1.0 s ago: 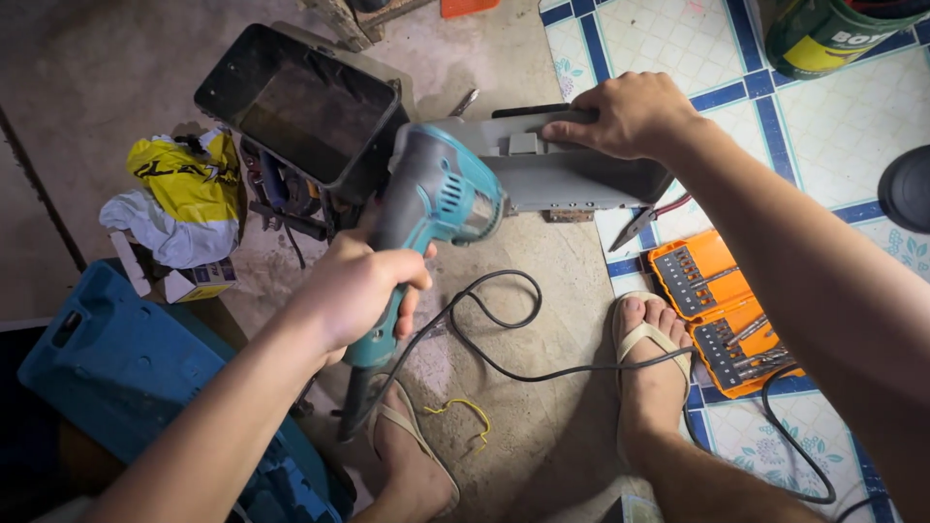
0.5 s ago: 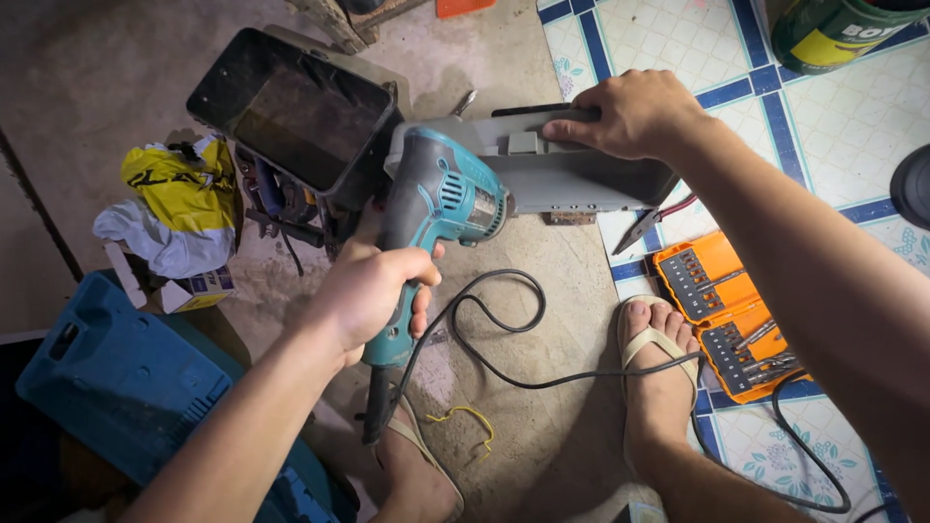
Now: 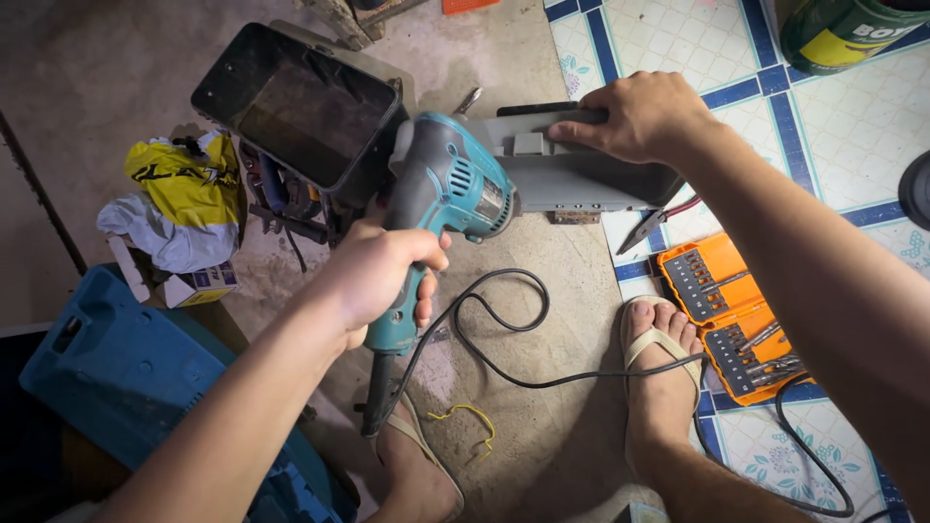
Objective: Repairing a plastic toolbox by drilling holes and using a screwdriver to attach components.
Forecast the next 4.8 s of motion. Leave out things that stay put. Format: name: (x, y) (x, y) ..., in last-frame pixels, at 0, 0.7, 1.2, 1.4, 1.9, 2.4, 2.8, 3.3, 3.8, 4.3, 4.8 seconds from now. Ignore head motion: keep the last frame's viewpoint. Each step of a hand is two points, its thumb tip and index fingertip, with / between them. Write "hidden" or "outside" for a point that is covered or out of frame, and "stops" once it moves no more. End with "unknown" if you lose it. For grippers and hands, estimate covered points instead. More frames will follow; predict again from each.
teal corded electric drill: (439, 202) (444, 197) (445, 195) (451, 201) (448, 196) (453, 191) (456, 200) (467, 244) (452, 236) (454, 199) (458, 224)
left hand: (439, 252)/(447, 250) (444, 250)/(451, 245) (447, 251)/(454, 245) (455, 254)/(460, 251) (451, 252)/(456, 245) (454, 238)/(456, 248) (454, 252)/(448, 263) (468, 302)/(457, 311) (447, 289)/(442, 301) (449, 248)/(443, 256) (461, 266)/(459, 284)
right hand: (554, 137)/(592, 114) (557, 136)/(594, 112) (558, 134)/(594, 111) (557, 136)/(594, 112) (557, 136)/(593, 107) (555, 135)/(594, 111) (556, 133)/(592, 106) (556, 137)/(593, 113) (591, 162)/(574, 98) (586, 157)/(570, 99) (576, 166)/(563, 107)

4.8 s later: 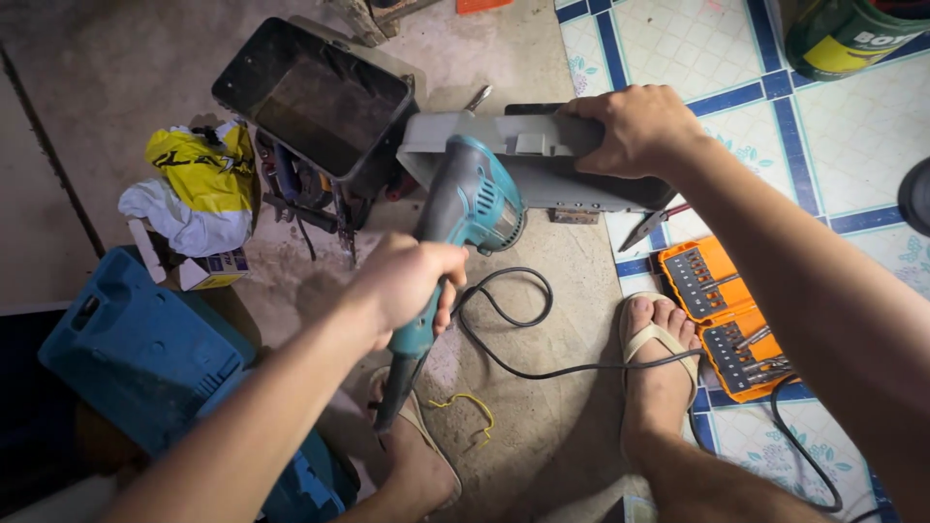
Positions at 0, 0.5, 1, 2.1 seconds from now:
teal corded electric drill: (459, 221) (435, 210) (439, 202) (439, 200)
left hand: (462, 262)/(460, 280) (437, 263)/(451, 256) (440, 250)/(452, 249) (443, 252)/(449, 254)

